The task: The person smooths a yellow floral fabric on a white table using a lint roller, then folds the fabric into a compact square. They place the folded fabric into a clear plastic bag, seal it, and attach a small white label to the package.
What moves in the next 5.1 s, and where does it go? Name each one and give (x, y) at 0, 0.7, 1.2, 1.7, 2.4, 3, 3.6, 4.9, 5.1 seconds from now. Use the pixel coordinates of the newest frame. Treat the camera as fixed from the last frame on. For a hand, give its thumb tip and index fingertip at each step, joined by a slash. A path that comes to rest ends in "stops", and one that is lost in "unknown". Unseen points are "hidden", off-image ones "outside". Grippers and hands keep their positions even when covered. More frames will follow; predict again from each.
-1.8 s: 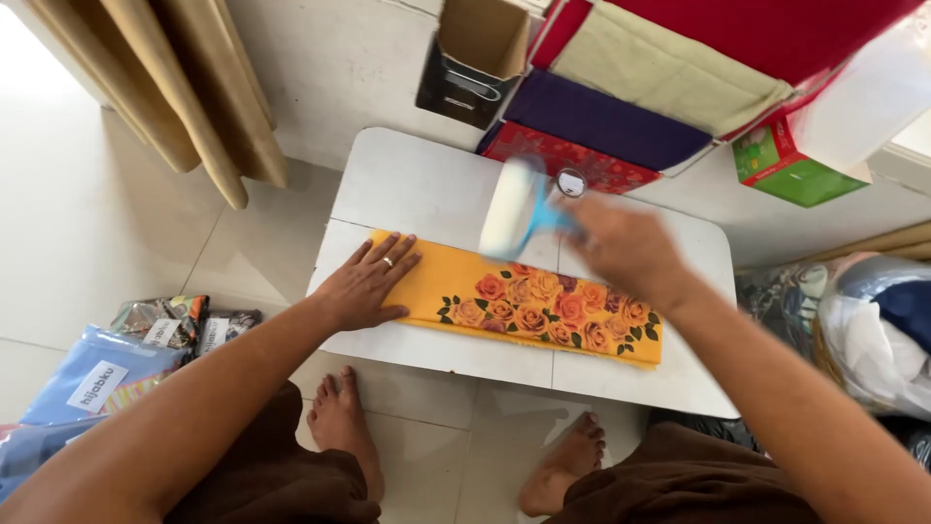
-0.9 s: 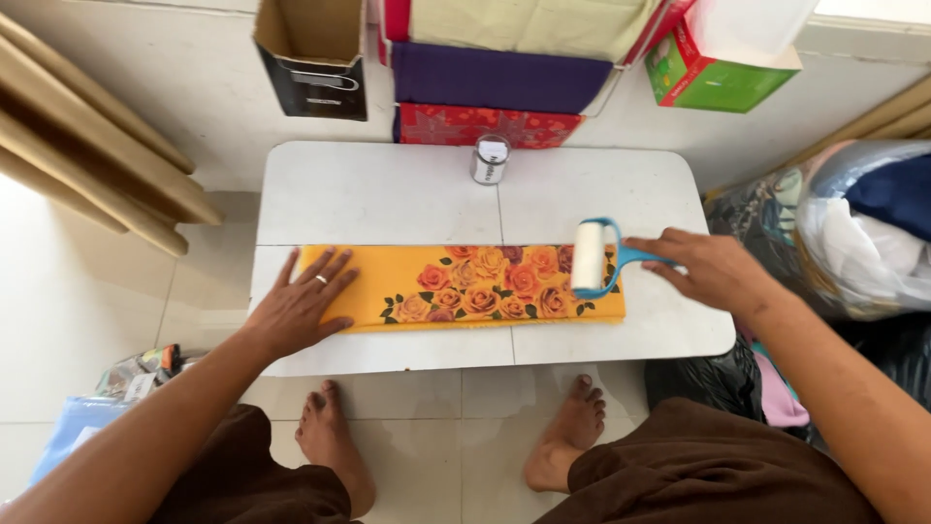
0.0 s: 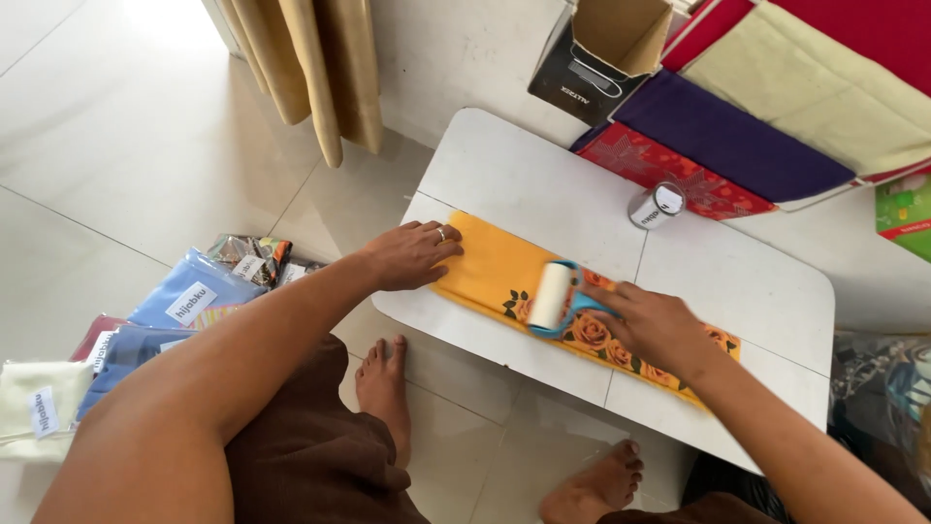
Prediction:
blue-handled lint roller: (564, 300) (543, 276) (475, 257) (721, 355) (635, 324) (454, 256) (570, 274) (760, 391) (776, 365)
left hand: (442, 270)/(456, 253) (449, 238)/(465, 214) (443, 241)/(467, 221) (459, 276)/(465, 256) (435, 218)/(442, 198) (424, 214)/(449, 194) (460, 292)/(466, 274) (475, 285)/(480, 271) (474, 285)/(486, 268)
right hand: (595, 317)/(579, 288) (575, 286)/(561, 263) (511, 276)/(497, 246) (765, 381)/(749, 348) (676, 345)/(660, 318) (485, 261)/(469, 241) (609, 290)/(592, 264) (803, 420)/(789, 385) (823, 395)/(803, 360)

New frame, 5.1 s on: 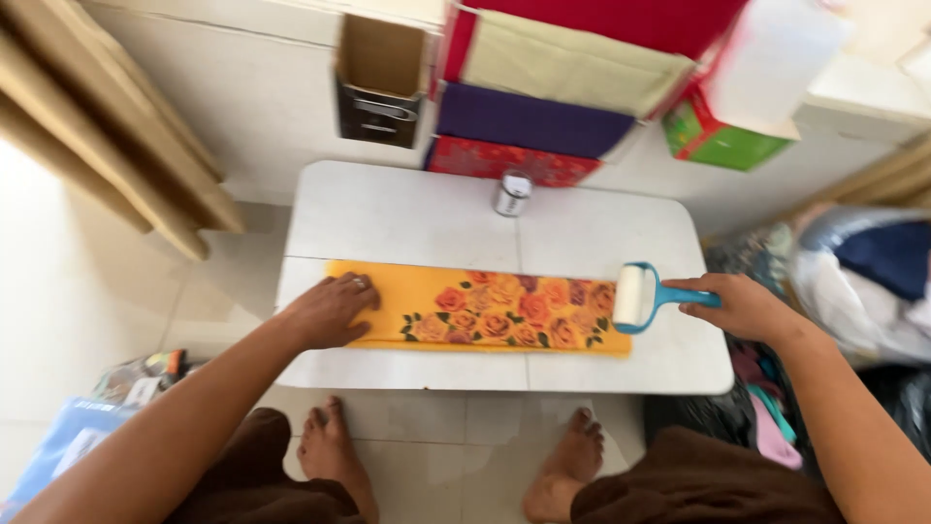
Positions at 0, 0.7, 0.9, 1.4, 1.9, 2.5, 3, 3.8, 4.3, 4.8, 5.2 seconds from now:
yellow floral fabric: (477, 309) (477, 309) (477, 309) (477, 309) (500, 311) (520, 309) (585, 262) (579, 282) (612, 263) (607, 253) (624, 248)
blue-handled lint roller: (649, 297) (396, 70) (414, 66) stops
left hand: (368, 326)/(376, 306) (366, 324)/(376, 306) (368, 327)/(376, 305) (448, 278)/(455, 259) (477, 301)/(482, 274) (508, 302)/(488, 304) (582, 223)/(574, 221) (560, 222)/(568, 204) (578, 209)/(574, 219) (564, 222)/(554, 204) (593, 223)/(579, 208)
right hand: (684, 309)/(662, 285) (448, 98)/(406, 44) (522, 152)/(543, 105) (606, 302)/(625, 291) (617, 308)/(622, 298) (630, 255)/(666, 239) (696, 225)/(590, 244) (692, 216)/(588, 255) (624, 222)/(618, 228) (634, 237)/(644, 214) (655, 227)/(670, 210)

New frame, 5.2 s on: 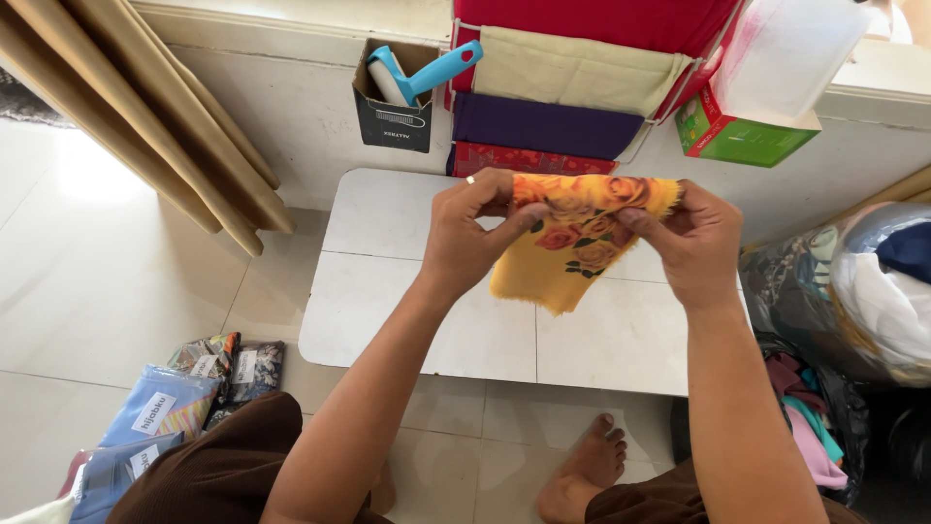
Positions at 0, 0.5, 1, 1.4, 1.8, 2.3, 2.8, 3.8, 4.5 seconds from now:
yellow floral fabric: (575, 233) (578, 254) (563, 249) (568, 243) (584, 282) (488, 295) (488, 302) stops
blue-handled lint roller: (413, 80) (413, 80) (413, 80) (413, 80) (413, 80) (413, 80) (413, 80) (386, 25) (531, 315)
left hand: (545, 210)/(533, 196) (565, 213)/(528, 225) (531, 188)/(527, 204) (534, 212)/(512, 184) (521, 244)/(518, 230) (429, 289)/(424, 295) (434, 296)/(419, 301) (443, 316)/(421, 303) (431, 331)/(428, 299)
right hand: (619, 217)/(634, 201) (651, 197)/(652, 175) (607, 227)/(622, 204) (625, 224)/(647, 212) (572, 209)/(572, 196) (463, 317)/(490, 272) (507, 361)/(497, 307) (422, 35)/(399, 13) (544, 341)/(546, 316)

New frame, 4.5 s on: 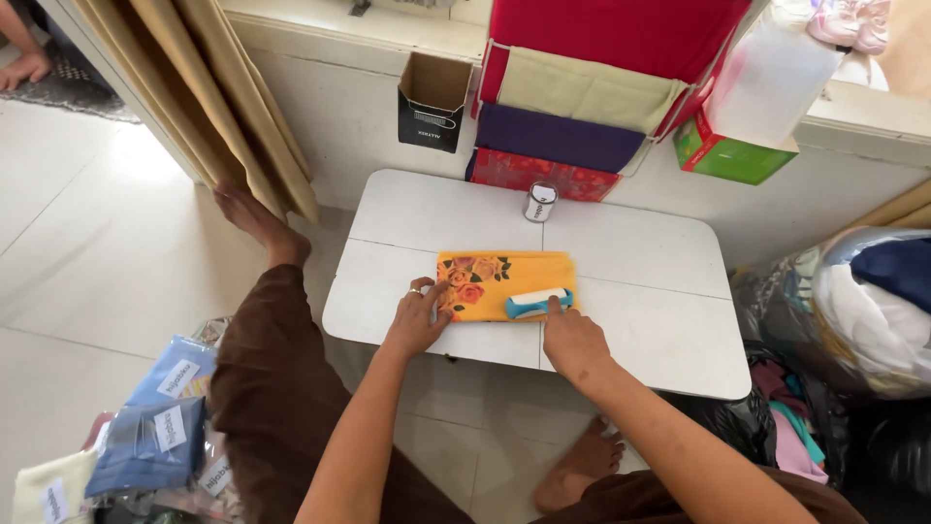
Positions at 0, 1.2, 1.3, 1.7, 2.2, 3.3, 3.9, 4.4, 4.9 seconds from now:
blue-handled lint roller: (541, 304) (542, 264) (544, 284) (531, 289) (456, 271) (446, 64) (444, 91) stops
left hand: (448, 313)/(447, 285) (448, 317)/(450, 283) (447, 317)/(450, 283) (446, 314)/(449, 280) (421, 292)/(422, 255) (445, 308)/(452, 287) (448, 303)/(454, 280) (512, 265)/(506, 246) (502, 267)/(504, 256)
right hand: (553, 326)/(555, 306) (545, 280)/(552, 268) (553, 305)/(558, 289) (546, 284)/(540, 275) (468, 268)/(461, 256) (468, 72)/(450, 55) (563, 288)/(600, 298) (557, 305)/(564, 307) (539, 286)/(550, 273)

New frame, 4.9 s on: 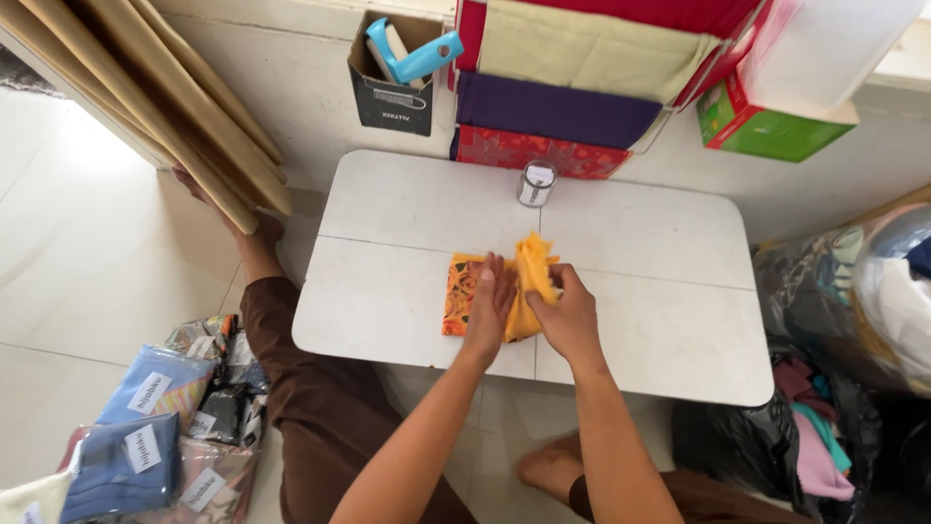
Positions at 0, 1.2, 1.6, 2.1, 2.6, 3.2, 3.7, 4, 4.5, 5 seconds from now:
yellow floral fabric: (509, 294) (472, 297) stops
clear plastic bag: hidden hidden hidden hidden hidden (845, 30) outside outside (501, 215) (412, 257)
left hand: (484, 273)/(490, 255) (472, 328)/(470, 279) (462, 341)/(466, 280) (477, 365)/(482, 295) (498, 348)/(477, 300) (488, 326)/(472, 293) (486, 310)/(466, 296) (572, 211)/(564, 93) (495, 184)/(495, 189) (420, 211)/(420, 197)
right hand: (528, 293)/(542, 275) (461, 325)/(485, 272) (471, 348)/(496, 275) (620, 305)/(624, 278) (856, 81)/(878, 99) (847, 85)/(849, 94) outside (912, 35)/(865, 59) (667, 182)/(553, 207) (505, 300)/(523, 305)

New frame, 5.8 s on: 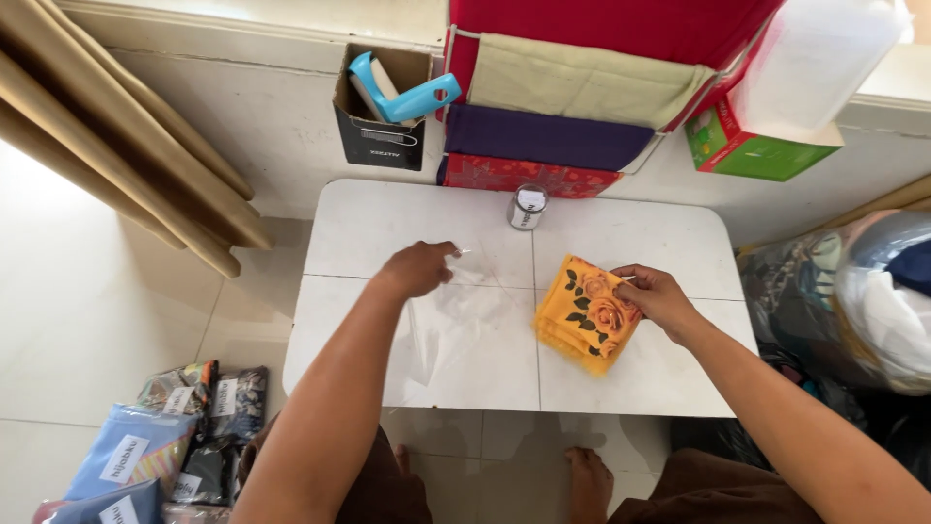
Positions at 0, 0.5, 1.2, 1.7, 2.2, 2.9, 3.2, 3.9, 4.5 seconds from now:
yellow floral fabric: (589, 313) (607, 313) (588, 364) (527, 297) (538, 291) (563, 295) (570, 303) (558, 266) (579, 267)
clear plastic bag: (454, 320) (459, 336) (425, 330) stops
left hand: (447, 276)/(455, 258) (461, 327)/(454, 287) (584, 359)/(589, 348) (537, 288)/(503, 265) (534, 261)/(516, 257) (533, 305)/(538, 263) (527, 295)/(540, 266) (505, 250)/(490, 232) (561, 323)/(584, 318)
right hand: (616, 294)/(607, 279) (626, 312)/(664, 269) (616, 326)/(619, 221) (554, 282)/(523, 264) (571, 264)/(555, 258) (570, 299)/(563, 262) (592, 296)/(585, 281) (554, 289)/(560, 242) (574, 260)/(563, 261)

